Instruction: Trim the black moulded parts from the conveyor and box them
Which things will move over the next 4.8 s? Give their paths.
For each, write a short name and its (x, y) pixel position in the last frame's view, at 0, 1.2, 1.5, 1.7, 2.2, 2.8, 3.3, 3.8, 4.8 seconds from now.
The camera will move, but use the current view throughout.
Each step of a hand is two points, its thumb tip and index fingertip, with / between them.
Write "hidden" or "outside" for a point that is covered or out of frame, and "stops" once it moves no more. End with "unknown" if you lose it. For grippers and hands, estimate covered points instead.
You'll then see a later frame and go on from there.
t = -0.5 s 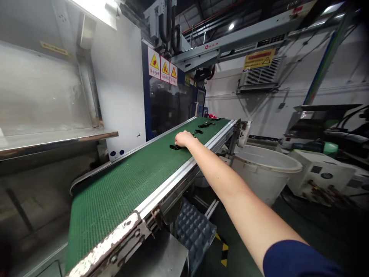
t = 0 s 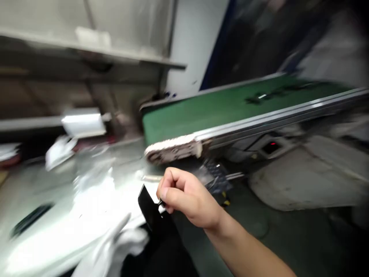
black moulded plastic part: (149, 209) outside outside outside outside outside hidden hidden outside
small black plastic sprue: (161, 205) outside outside outside outside outside hidden hidden hidden
left hand: (142, 236)/(143, 217) outside outside outside outside outside unknown
right hand: (164, 187)/(170, 188) outside outside outside/(118, 276) outside outside outside (156, 183)/(152, 180) outside

